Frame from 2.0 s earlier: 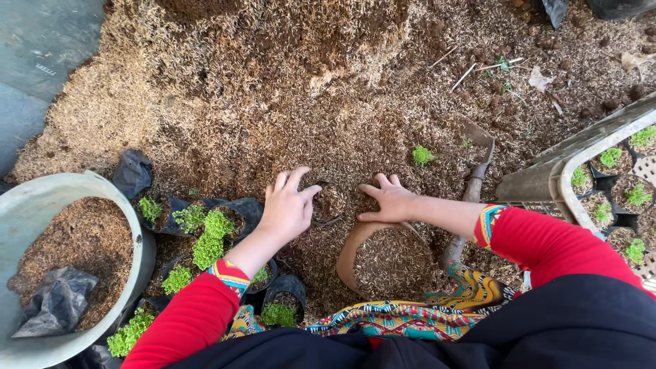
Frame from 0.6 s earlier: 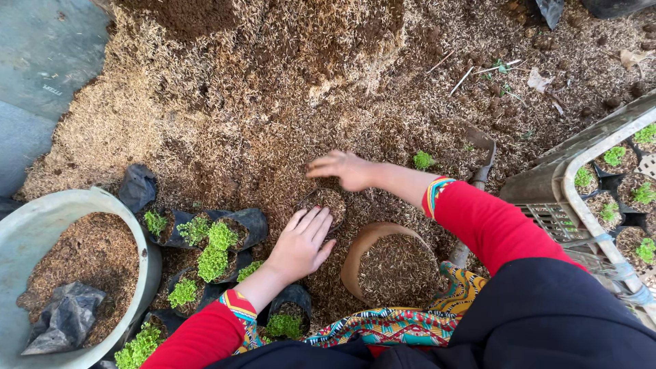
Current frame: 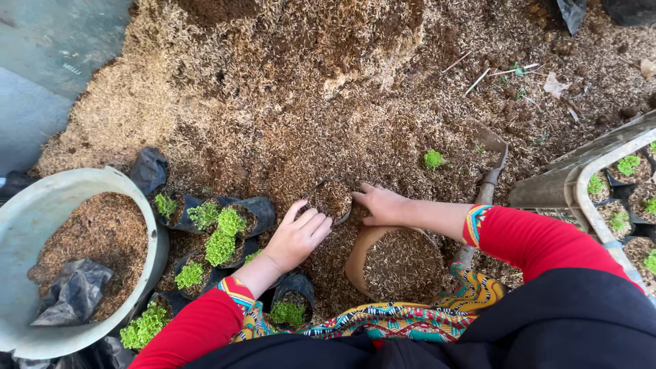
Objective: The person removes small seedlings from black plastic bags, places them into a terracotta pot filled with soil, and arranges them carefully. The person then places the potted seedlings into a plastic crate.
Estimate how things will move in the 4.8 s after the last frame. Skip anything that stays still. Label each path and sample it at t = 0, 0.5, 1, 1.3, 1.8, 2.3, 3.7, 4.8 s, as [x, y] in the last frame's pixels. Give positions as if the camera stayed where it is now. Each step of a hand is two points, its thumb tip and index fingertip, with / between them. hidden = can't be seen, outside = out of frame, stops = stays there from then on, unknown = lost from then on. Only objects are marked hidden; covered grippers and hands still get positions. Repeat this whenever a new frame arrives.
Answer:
small black plastic bag filled with soil: [330, 202] [330, 202] [330, 202] [330, 202] [330, 202] [330, 202] [330, 202] [369, 224]
left hand: [323, 235]/[329, 222] [313, 203]/[312, 198] [308, 190]/[312, 183] [307, 190]/[311, 186] [331, 228]/[335, 206] [315, 237]/[330, 219] [309, 206]/[311, 197] [338, 194]/[337, 220]
right hand: [366, 221]/[355, 196] [325, 197]/[322, 185] [349, 214]/[335, 203] [364, 241]/[328, 217] [367, 167]/[343, 163] [378, 210]/[383, 180] [356, 221]/[332, 201] [380, 180]/[395, 197]

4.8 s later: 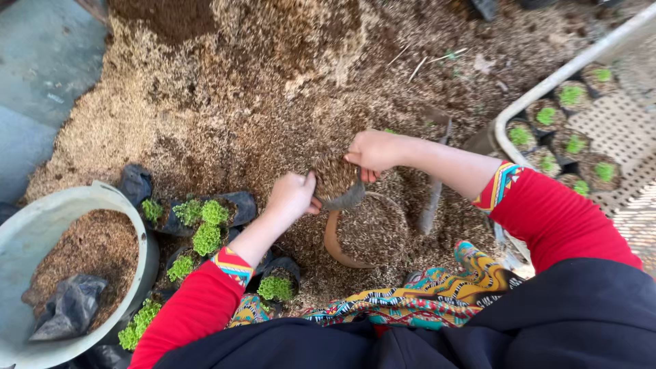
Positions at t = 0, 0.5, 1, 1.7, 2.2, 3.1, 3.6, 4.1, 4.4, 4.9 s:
small black plastic bag filled with soil: [336, 182] [371, 220] [383, 223] [390, 226] [383, 224] [379, 222] stops
left hand: [314, 176]/[316, 200] [351, 197]/[347, 214] [352, 209]/[338, 217] [374, 248]/[376, 227] [372, 251]/[369, 226] [366, 253]/[371, 228] [359, 249]/[371, 228] [359, 250]/[369, 230] [369, 255]/[372, 223] [368, 256]/[374, 229]
right hand: [348, 157]/[363, 171] [375, 218]/[368, 196] [393, 207]/[380, 199] [401, 241]/[381, 217] [400, 243]/[377, 217] [407, 243]/[382, 223] [404, 242]/[379, 220] [402, 245]/[386, 229] [403, 246]/[378, 222] [410, 236]/[382, 226]

